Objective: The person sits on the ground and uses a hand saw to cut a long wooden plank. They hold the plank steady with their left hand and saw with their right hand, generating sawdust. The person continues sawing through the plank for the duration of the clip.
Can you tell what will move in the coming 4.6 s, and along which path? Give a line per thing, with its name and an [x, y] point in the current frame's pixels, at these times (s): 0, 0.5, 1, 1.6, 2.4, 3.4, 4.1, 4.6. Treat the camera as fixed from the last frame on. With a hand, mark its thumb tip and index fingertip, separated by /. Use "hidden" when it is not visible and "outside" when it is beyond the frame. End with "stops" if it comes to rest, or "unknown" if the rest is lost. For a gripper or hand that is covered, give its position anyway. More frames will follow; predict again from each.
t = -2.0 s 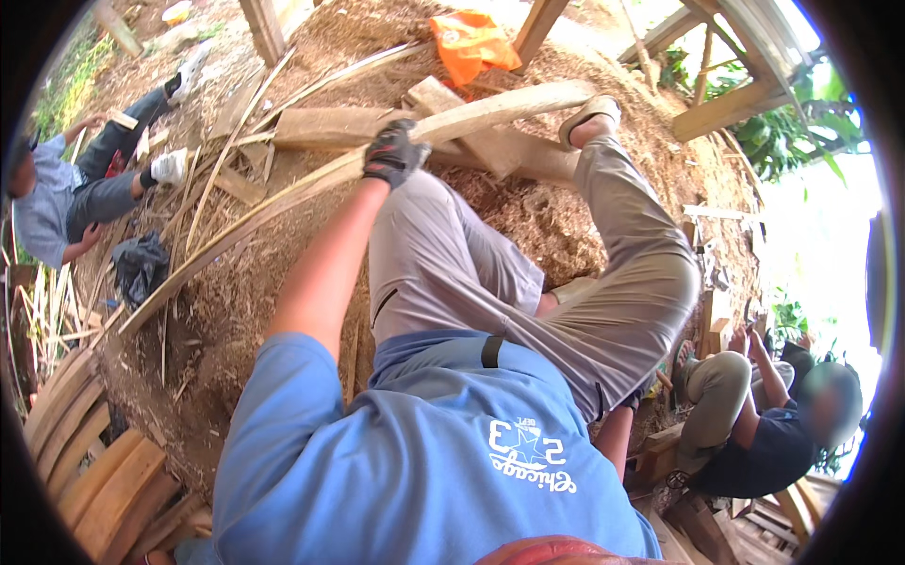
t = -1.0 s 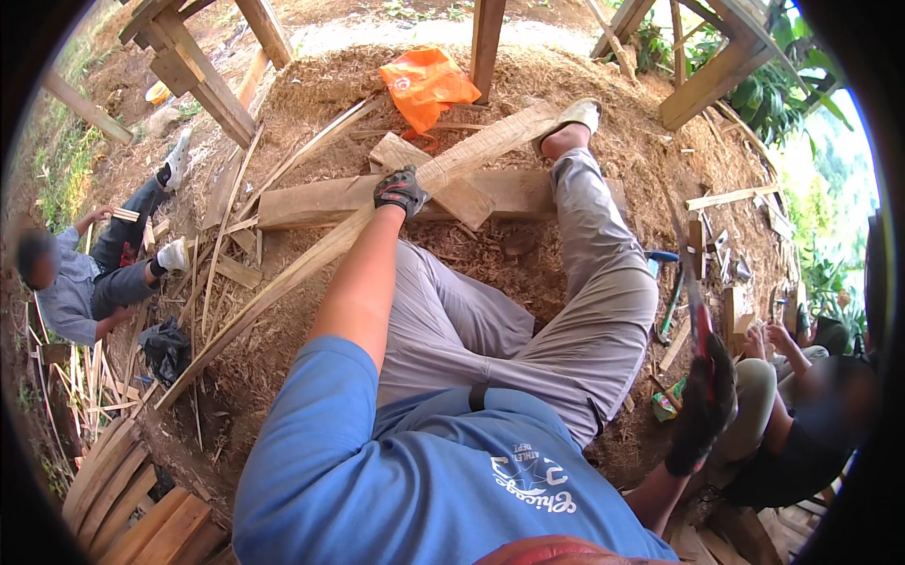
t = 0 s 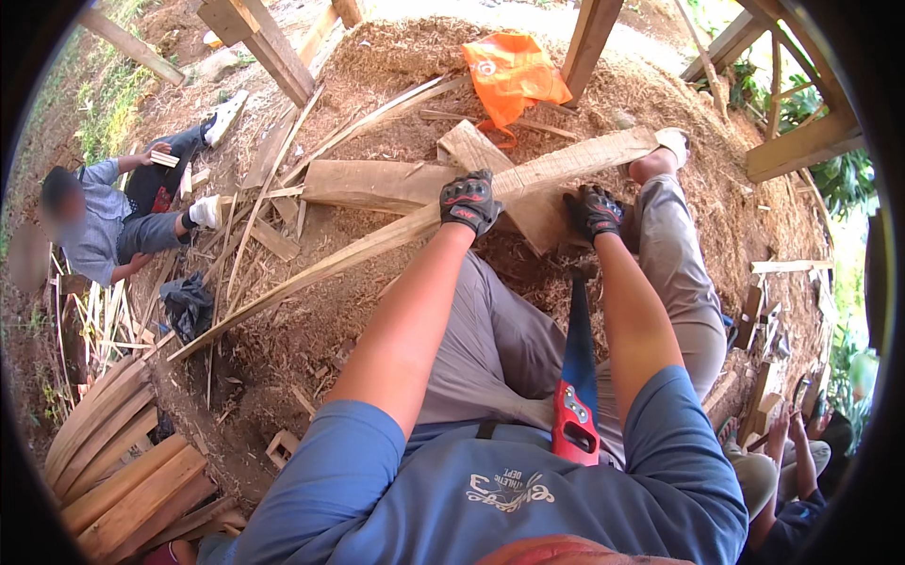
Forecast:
long curved wooden plank: [413, 226] [422, 228] [396, 240] [393, 226] [410, 231] stops
hand saw with red handle: [577, 379] [577, 379] [577, 379] [564, 388] [574, 394] [699, 370] [567, 267] [573, 286]
thick wooden support beam: [460, 195] [486, 211] [478, 217] stops
left hand: [506, 201]/[491, 178] [495, 218]/[482, 191] [478, 220]/[464, 197] [472, 207]/[454, 185] [496, 208]/[475, 185] [495, 210]/[481, 185] [494, 211]/[479, 189] [494, 211]/[479, 192]
right hand: [571, 198]/[589, 191] [570, 233]/[588, 220] [564, 312]/[585, 279] [535, 477]/[553, 436] [540, 476]/[572, 419] [706, 453]/[732, 406] [584, 339]/[598, 298] [598, 361]/[614, 322]

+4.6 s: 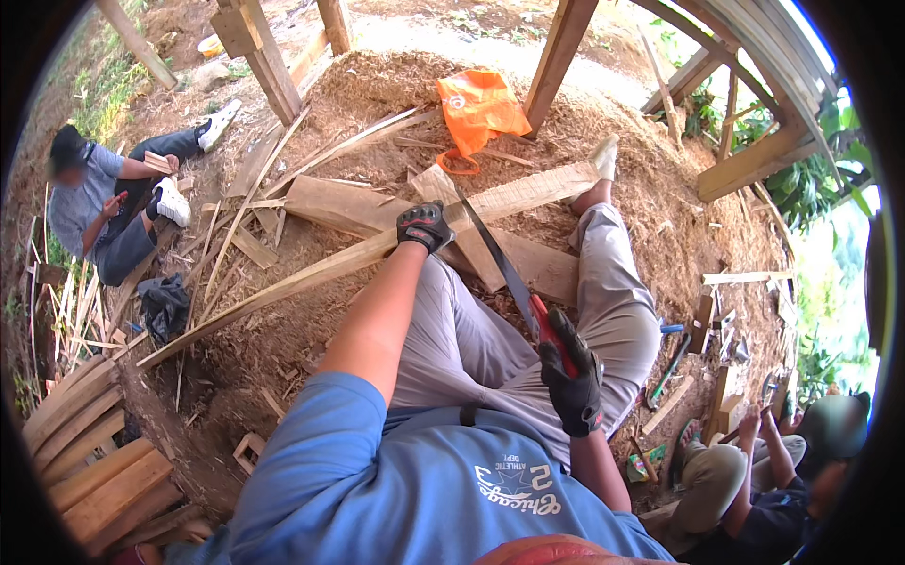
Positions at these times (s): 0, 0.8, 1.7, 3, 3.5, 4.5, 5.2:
hand saw with red handle: [520, 292] [521, 285] [478, 224] [503, 273] [471, 223] [514, 305] [476, 223]
right hand: [544, 350]/[555, 315] [540, 329]/[547, 293] [488, 270]/[493, 241] [525, 316]/[529, 284] [490, 261]/[495, 233] [533, 355]/[538, 322] [493, 259]/[499, 230]

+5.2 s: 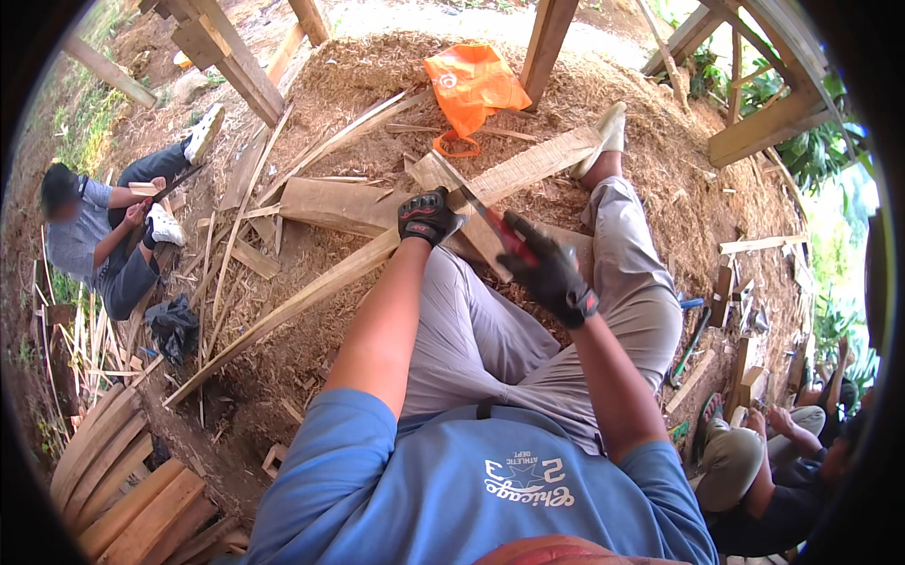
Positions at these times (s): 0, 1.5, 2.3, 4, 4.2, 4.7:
hand saw with red handle: [484, 212] [472, 203] [502, 238] [512, 257] [514, 261] [471, 203]
right hand: [505, 254]/[509, 220] [504, 248]/[505, 219] [539, 293]/[542, 257] [548, 321]/[554, 282] [554, 327]/[559, 288] [503, 235]/[503, 213]

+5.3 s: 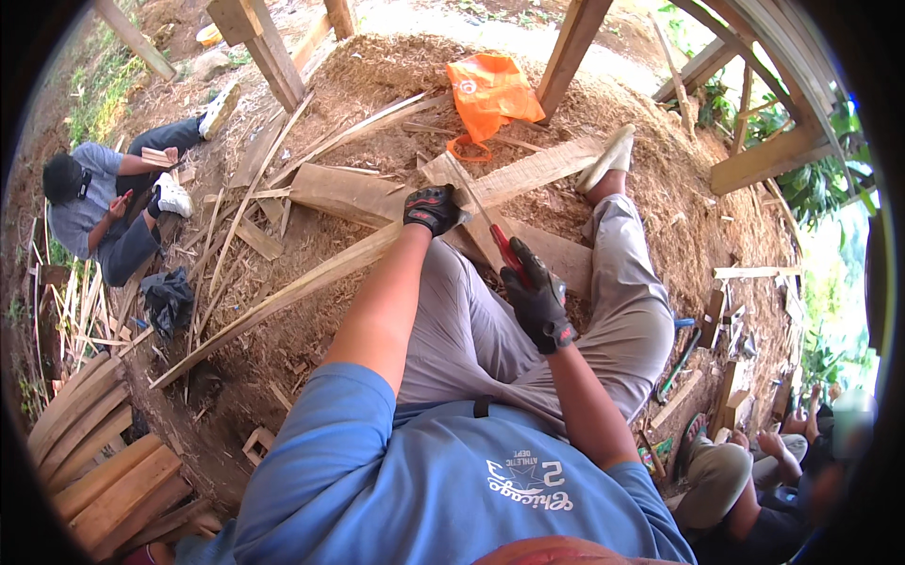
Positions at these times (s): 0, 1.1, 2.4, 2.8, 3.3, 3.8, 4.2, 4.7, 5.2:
long curved wooden plank: [379, 243] [386, 240] [376, 234] [376, 237] [398, 226] [409, 225] [407, 228] [400, 225] [402, 221]
hand saw with red handle: [488, 223] [517, 249] [495, 226] [496, 219] [524, 212] [524, 191] [510, 189] [506, 191] [540, 241]
left hand: [468, 214]/[449, 195] [455, 209]/[450, 199] [463, 208]/[434, 186] [458, 177]/[433, 195] [476, 181]/[459, 185] [479, 178]/[470, 187] [479, 183]/[469, 189] [483, 218]/[459, 173] [485, 212]/[458, 174]
right hand: [506, 275]/[513, 244] [551, 299]/[553, 264] [521, 282]/[527, 252] [519, 272]/[522, 243] [537, 253]/[542, 227] [548, 220]/[546, 203] [531, 218]/[525, 195] [526, 220]/[521, 194] [570, 296]/[571, 264]

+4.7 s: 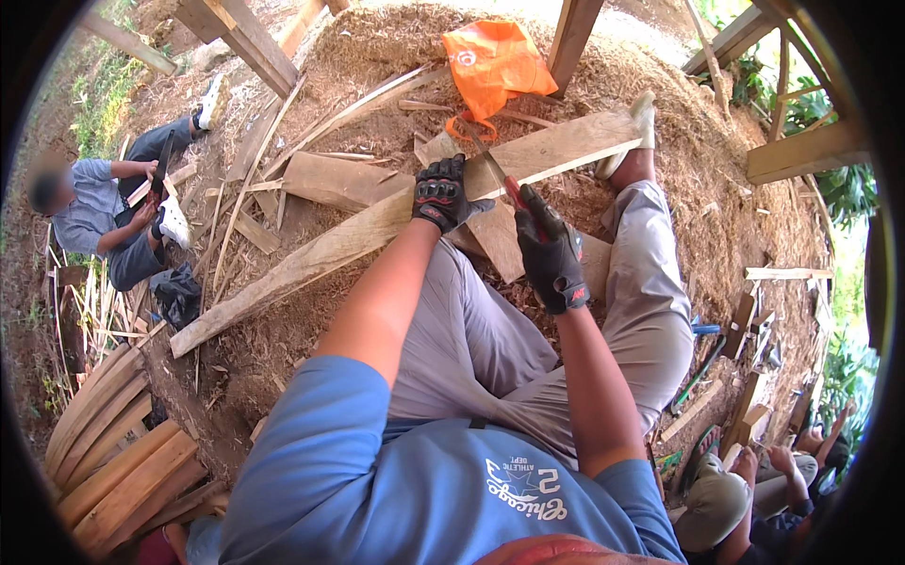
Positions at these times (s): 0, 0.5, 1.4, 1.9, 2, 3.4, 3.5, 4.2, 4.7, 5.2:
hand saw with red handle: [505, 181] [540, 244] [524, 225] [481, 150] [485, 153] [518, 214] [522, 231] [581, 210] [551, 253] [528, 252]
right hand: [528, 216]/[523, 184] [573, 313]/[576, 276] [550, 286]/[555, 252] [509, 188]/[513, 168] [507, 195]/[512, 174] [536, 273]/[540, 239] [540, 293]/[546, 261] [605, 280]/[616, 242] [577, 331]/[590, 294] [546, 323]/[557, 288]

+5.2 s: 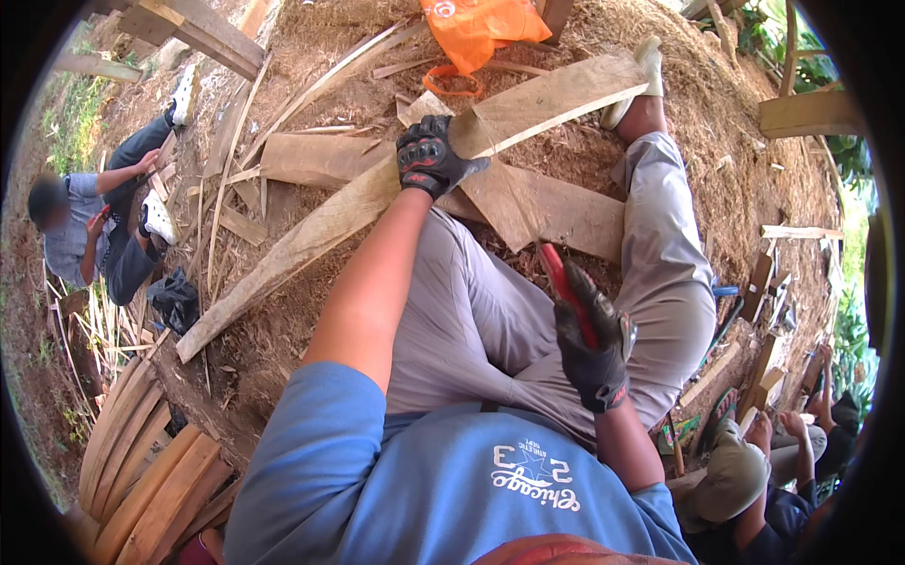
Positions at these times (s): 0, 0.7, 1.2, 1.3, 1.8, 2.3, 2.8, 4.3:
hand saw with red handle: [534, 226] [563, 206] [507, 151] [491, 130] [493, 119] [492, 128] [492, 133] [480, 117]
right hand: [560, 306]/[571, 266] [597, 270]/[604, 230] [533, 203]/[535, 172] [511, 167]/[513, 139] [518, 176]/[525, 151] [528, 190]/[533, 161] [525, 185]/[527, 158] [504, 160]/[508, 138]

